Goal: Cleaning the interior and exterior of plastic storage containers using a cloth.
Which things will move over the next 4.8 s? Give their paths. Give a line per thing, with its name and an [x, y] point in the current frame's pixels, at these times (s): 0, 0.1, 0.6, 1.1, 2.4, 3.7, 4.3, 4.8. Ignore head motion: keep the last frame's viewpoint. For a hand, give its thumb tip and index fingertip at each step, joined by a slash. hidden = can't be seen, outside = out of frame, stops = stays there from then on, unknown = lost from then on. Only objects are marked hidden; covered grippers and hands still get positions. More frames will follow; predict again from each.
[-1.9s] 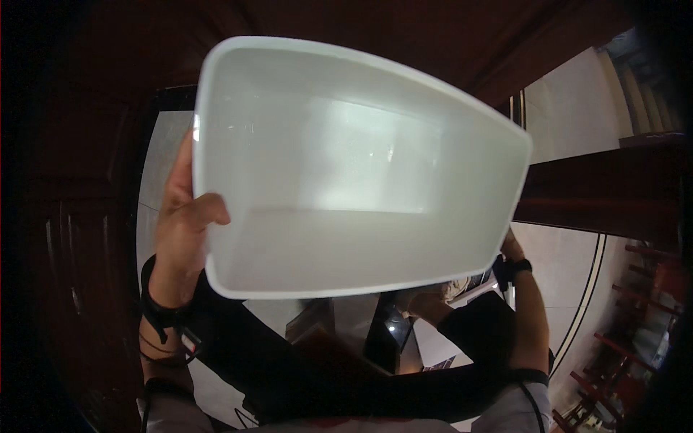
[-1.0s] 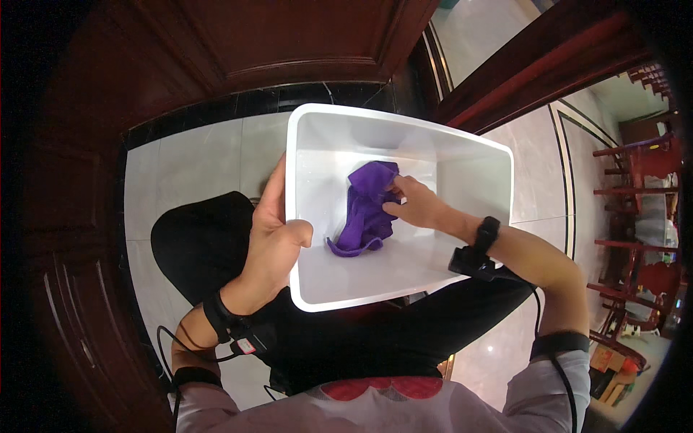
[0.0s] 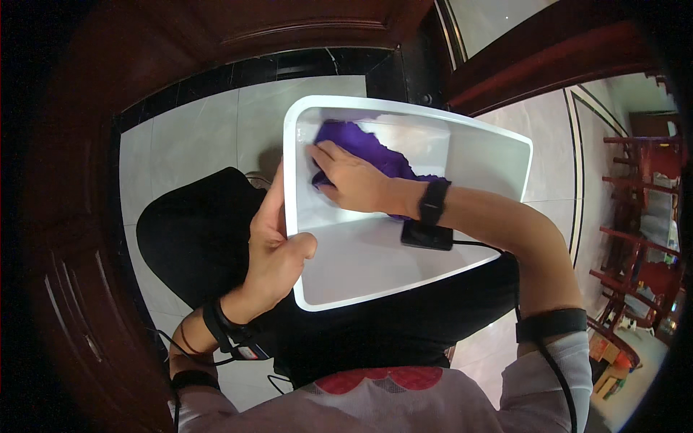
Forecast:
white plastic storage bin: [395, 200] [394, 199] [386, 199] [383, 199] [375, 201] [376, 199] [371, 207] [378, 195]
purple cloth: [366, 157] [362, 156] [345, 166] [349, 194] [415, 194] [430, 222] [335, 229] [420, 215]
left hand: [306, 240]/[295, 158] [304, 240]/[294, 158] [300, 242]/[291, 163] [293, 242]/[285, 164] [288, 247]/[286, 169] [293, 246]/[288, 163] [291, 257]/[279, 170] [289, 229]/[288, 144]
right hand: [328, 184]/[316, 147] [321, 174]/[308, 138] [349, 170]/[321, 140] [329, 225]/[304, 212] [417, 210]/[404, 197] [426, 249]/[414, 235] [313, 245]/[297, 228] [407, 240]/[410, 228]

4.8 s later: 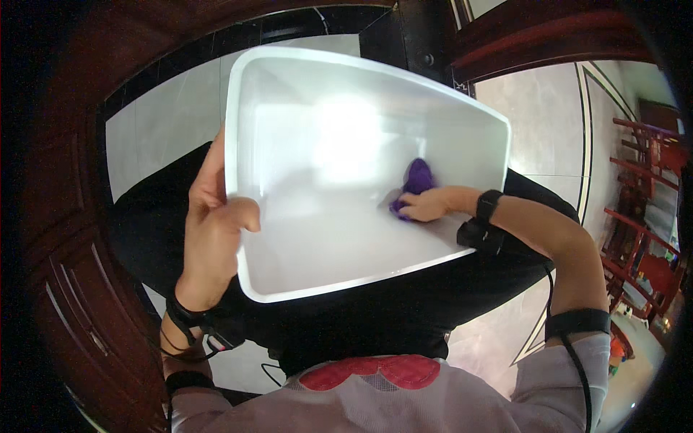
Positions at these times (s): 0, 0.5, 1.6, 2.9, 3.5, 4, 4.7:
white plastic storage bin: [357, 171] [361, 149] [417, 207] [390, 189] [397, 179] [399, 182] [392, 190]
purple cloth: [415, 184] [369, 205] [347, 287] [354, 196] [356, 163] [364, 206] [385, 212]
left hand: [253, 220]/[245, 119] [222, 83]/[208, 55] [331, 246]/[307, 126] [325, 212]/[304, 127] [324, 217]/[301, 132] [321, 224]/[298, 139] [320, 223]/[302, 139]
right hand: [400, 212]/[404, 197] [388, 242]/[381, 228] [342, 349]/[335, 323] [357, 223]/[359, 212] [337, 100]/[322, 73] [377, 247]/[348, 246] [345, 253]/[384, 199]

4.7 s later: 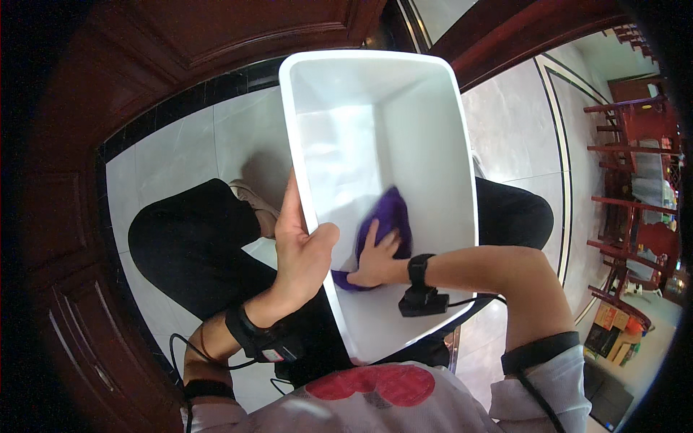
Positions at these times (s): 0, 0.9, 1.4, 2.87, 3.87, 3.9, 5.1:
white plastic storage bin: [382, 197] [385, 198] [379, 205] [380, 236] [381, 240] [381, 241] [385, 236]
purple cloth: [381, 233] [396, 311] [558, 151] [521, 204] [382, 312] [382, 312] [363, 279]
left hand: [326, 227]/[309, 160] [323, 227]/[309, 155] [323, 227]/[312, 155] [325, 208]/[317, 146] [326, 217]/[311, 142] [327, 217]/[312, 142] [328, 211]/[316, 150]
right hand: [347, 273]/[379, 221] [417, 304]/[386, 298] [592, 140]/[580, 98] [496, 259]/[478, 228] [362, 334]/[363, 327] [362, 334]/[363, 327] [355, 303]/[350, 288]

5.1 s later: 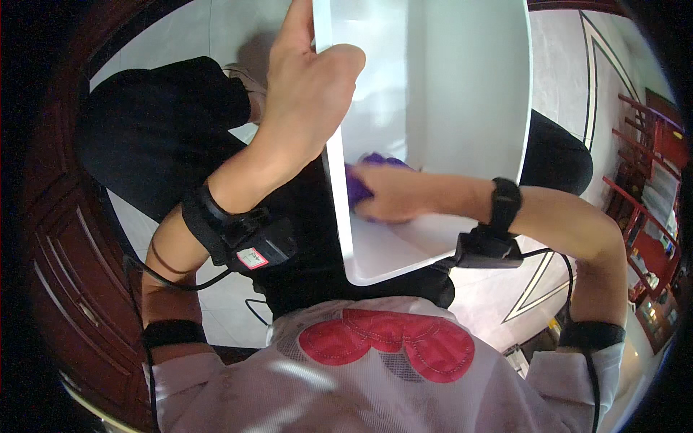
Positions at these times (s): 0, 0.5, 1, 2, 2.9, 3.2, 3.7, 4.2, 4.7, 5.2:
white plastic storage bin: [427, 114] [424, 115] [426, 114] [425, 92] [414, 63] [422, 67] [422, 74] [413, 72] [408, 70] [421, 65]
purple cloth: [374, 179] [531, 246] [367, 175] [395, 187] [370, 114] [405, 206] outside outside [480, 151] [382, 18]
left hand: [352, 63]/outside [355, 63]/outside [348, 62]/[333, 1] [356, 79]/[331, 18] [329, 25]/[334, 17] [374, 68]/[329, 17] [359, 89]/[315, 19] [348, 101]/[301, 31] [349, 103]/[300, 28] [350, 112]/[299, 25]
right hand: [362, 207]/[355, 188] [555, 259]/[536, 240] [335, 186]/[333, 174] [377, 175]/[360, 178] [352, 123]/[359, 75] [398, 237]/[400, 194] [439, 1]/outside outside [505, 137]/[522, 145] [403, 2]/outside

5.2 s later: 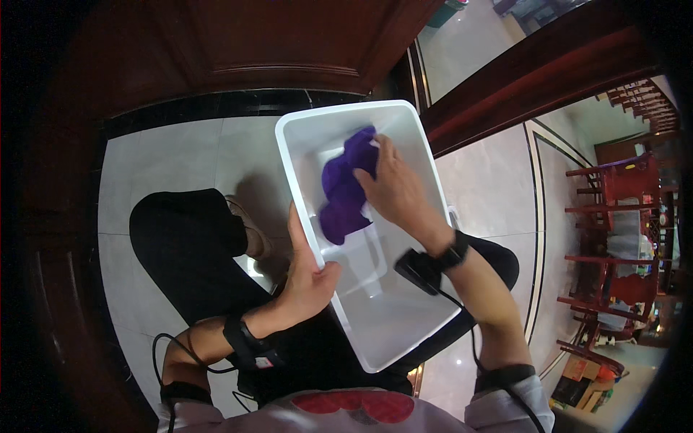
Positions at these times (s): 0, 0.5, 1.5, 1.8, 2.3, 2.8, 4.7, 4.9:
white plastic storage bin: [370, 229] [359, 227] [359, 231] [362, 225] [355, 230] [372, 220] [382, 219] [372, 216]
purple cloth: [348, 186] [312, 199] [334, 246] [345, 277] [330, 259] [327, 184] [481, 154] [472, 203]
left hand: [325, 262]/[294, 199] [325, 270]/[296, 207] [321, 260]/[300, 203] [329, 258]/[301, 198] [322, 262]/[300, 204] [329, 264]/[316, 189] [327, 261]/[312, 190] [322, 260]/[305, 191]
right hand: [362, 173]/[376, 144] [309, 177]/[315, 155] [342, 241]/[348, 239] [347, 267]/[357, 261] [323, 269]/[308, 235] [322, 168]/[313, 154] [454, 192]/[465, 178] [447, 208]/[468, 192]

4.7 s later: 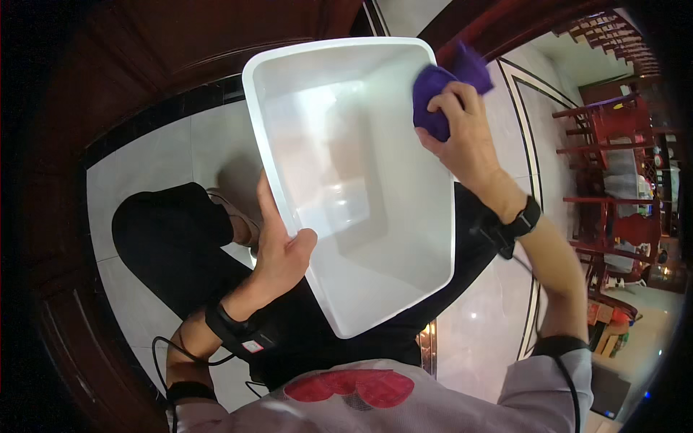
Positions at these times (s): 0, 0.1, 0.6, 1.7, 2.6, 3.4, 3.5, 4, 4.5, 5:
white plastic storage bin: [357, 179] [347, 178] [380, 126] [304, 148] [327, 145] [327, 145] [327, 145] [327, 145] [331, 151] [338, 163]
purple cloth: [446, 92] [449, 147] [493, 176] [410, 220] [405, 104] [360, 108] [356, 116] [451, 105] [349, 82] [341, 106]
left hand: [300, 229]/[270, 159] [296, 229]/[266, 162] [299, 192]/[284, 129] [255, 135]/[249, 123] [355, 30]/[369, 60] [321, 10]/[334, 30] [322, 12]/[331, 34] [273, 120]/[249, 122] [325, 161]/[318, 131] [346, 183]/[346, 158]
right hand: [425, 137]/[433, 119] [422, 156]/[443, 136] [457, 159]/[463, 143] [403, 200]/[407, 184] [448, 66]/[417, 66] [392, 108]/[358, 108] [394, 108]/[361, 106] [471, 114]/[457, 94] [344, 104]/[351, 85] [331, 125]/[329, 114]

